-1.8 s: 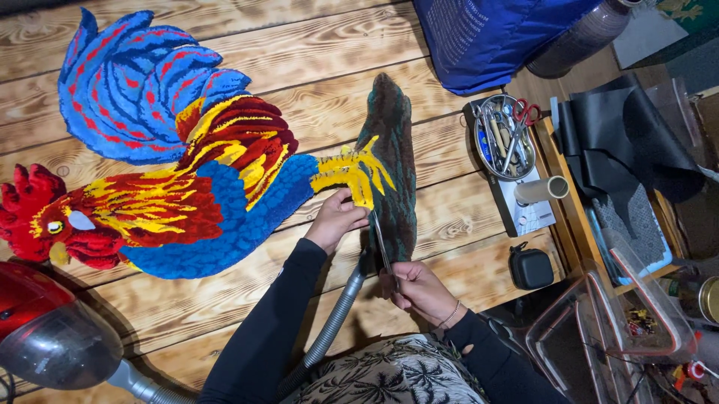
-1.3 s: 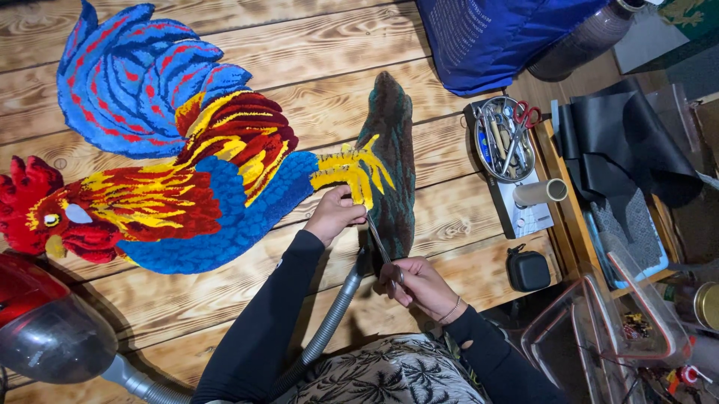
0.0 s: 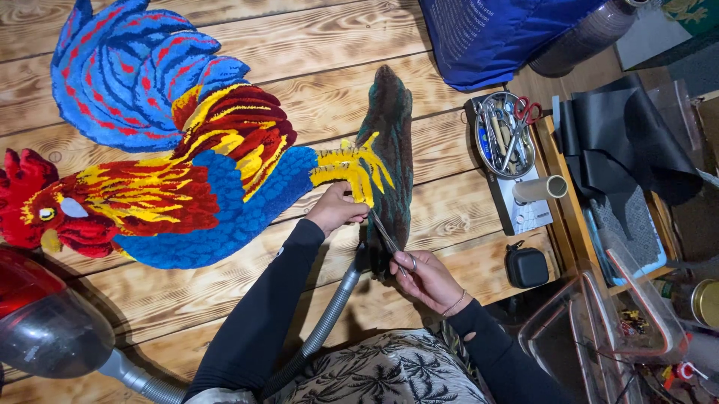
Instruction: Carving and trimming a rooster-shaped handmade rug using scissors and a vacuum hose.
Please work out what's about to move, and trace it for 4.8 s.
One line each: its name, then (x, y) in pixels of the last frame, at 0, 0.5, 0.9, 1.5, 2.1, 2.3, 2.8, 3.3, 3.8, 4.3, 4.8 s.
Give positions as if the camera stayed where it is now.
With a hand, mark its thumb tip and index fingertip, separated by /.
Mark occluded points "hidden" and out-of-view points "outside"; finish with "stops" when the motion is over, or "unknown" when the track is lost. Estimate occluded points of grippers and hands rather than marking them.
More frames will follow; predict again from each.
right hand: (401, 253)/(397, 273) (401, 250)/(396, 268) (413, 246)/(402, 266) (399, 250)/(397, 268) (402, 245)/(400, 264) (404, 244)/(401, 264) (398, 244)/(396, 264) (393, 248)/(393, 268) (382, 254)/(377, 273) (382, 254)/(377, 270) (390, 250)/(380, 263)

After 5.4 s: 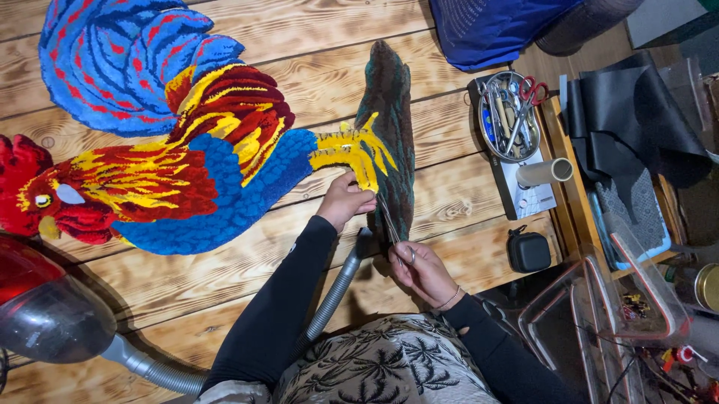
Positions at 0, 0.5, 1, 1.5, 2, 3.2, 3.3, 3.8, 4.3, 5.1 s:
silver metal scissors: (394, 235) (397, 230) (396, 227) (400, 225) (403, 226) (394, 231) (395, 231) (401, 227) (402, 223) (387, 182)
right hand: (400, 246)/(395, 262) (401, 238)/(400, 257) (399, 235)/(401, 251) (406, 233)/(407, 252) (403, 234)/(409, 252) (393, 240)/(399, 259) (393, 238)/(402, 259) (404, 234)/(409, 253) (409, 234)/(410, 250) (377, 202)/(390, 200)

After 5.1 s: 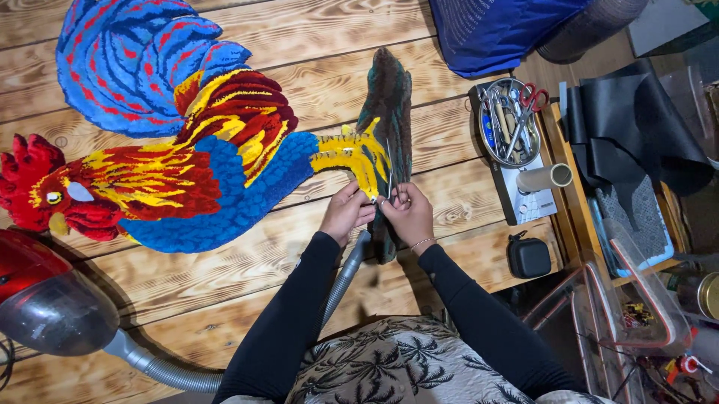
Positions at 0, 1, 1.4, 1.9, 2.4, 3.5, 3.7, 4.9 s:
silver metal scissors: (390, 180) (392, 226) (404, 223) (414, 212) (395, 230) (404, 221) (400, 220) (400, 226)
left hand: (365, 190)/(373, 183) (381, 210)/(370, 177) (377, 211)/(366, 175) (376, 205)/(368, 176) (372, 196)/(369, 177) (377, 200)/(368, 174) (377, 201)/(368, 173) (375, 195)/(366, 172)
right hand: (380, 199)/(393, 197) (398, 234)/(400, 253) (398, 238)/(401, 254) (404, 234)/(409, 244) (397, 237)/(400, 257) (402, 228)/(412, 247) (399, 228)/(410, 246) (398, 239)/(419, 252)

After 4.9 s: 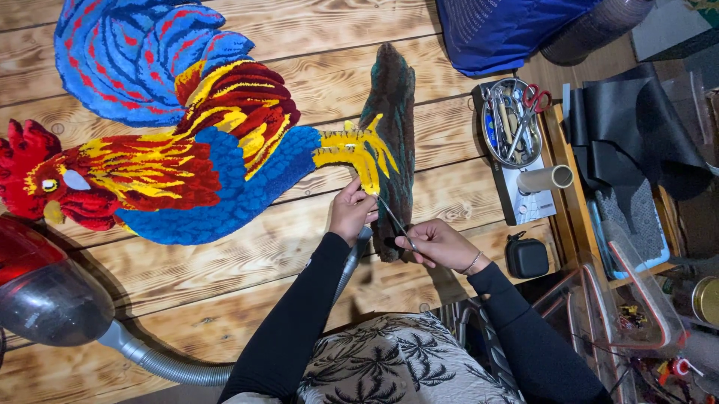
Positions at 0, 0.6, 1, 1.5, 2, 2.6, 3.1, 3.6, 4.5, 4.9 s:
right hand: (399, 242)/(420, 255) (396, 249)/(420, 259) (396, 251)/(417, 262) (393, 247)/(424, 254) (388, 249)/(419, 258) (392, 237)/(407, 255) (394, 235)/(403, 254) (404, 229)/(410, 249) (399, 235)/(411, 251) (409, 229)/(417, 248)

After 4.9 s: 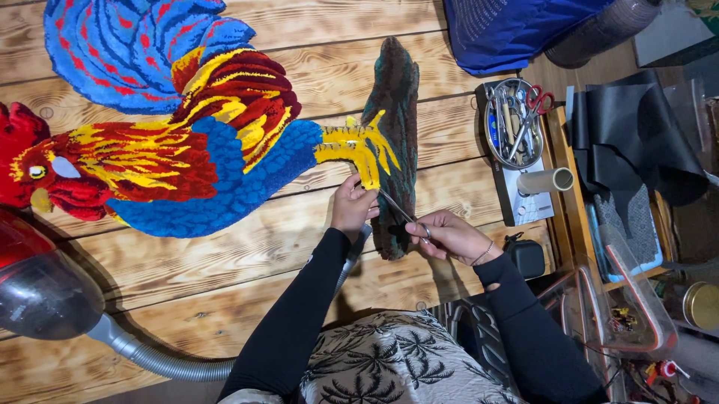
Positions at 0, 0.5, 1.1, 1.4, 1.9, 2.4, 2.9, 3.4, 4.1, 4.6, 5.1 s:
silver metal scissors: (408, 217) (408, 218) (407, 218) (407, 219) (408, 205) (377, 168) (380, 164) (395, 219) (399, 220) (396, 227) (394, 226)
right hand: (410, 226)/(418, 245) (407, 226)/(417, 244) (405, 228)/(419, 245) (405, 227)/(416, 245) (406, 223)/(419, 236) (381, 191)/(392, 182) (381, 191)/(397, 187) (396, 236)/(403, 251) (397, 229)/(406, 249) (390, 237)/(403, 257) (390, 242)/(402, 260)

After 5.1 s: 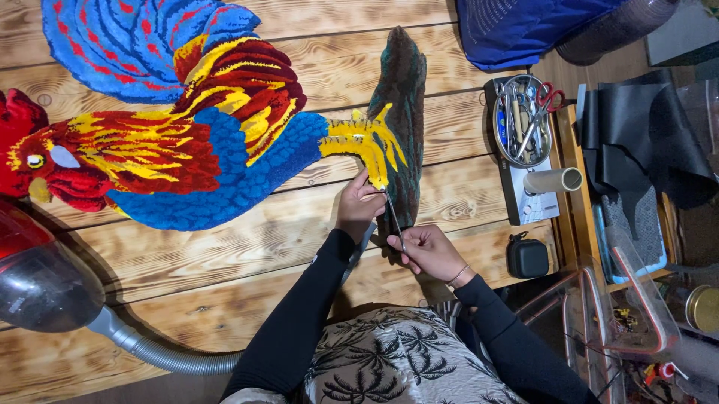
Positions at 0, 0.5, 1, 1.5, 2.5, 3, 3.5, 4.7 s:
silver metal scissors: (397, 223) (396, 223) (398, 222) (400, 223) (402, 219) (403, 219) (407, 216) (411, 210)
left hand: (385, 196)/(374, 165) (383, 190)/(373, 165) (381, 189)/(373, 165) (381, 189)/(373, 164) (382, 187)/(371, 163) (381, 187)/(370, 163) (380, 186)/(370, 163) (377, 177)/(378, 168)
right hand: (392, 239)/(404, 257) (392, 241)/(398, 256) (396, 238)/(403, 255) (399, 240)/(407, 255) (400, 235)/(411, 251) (401, 235)/(415, 251) (408, 233)/(430, 245) (410, 232)/(434, 244)

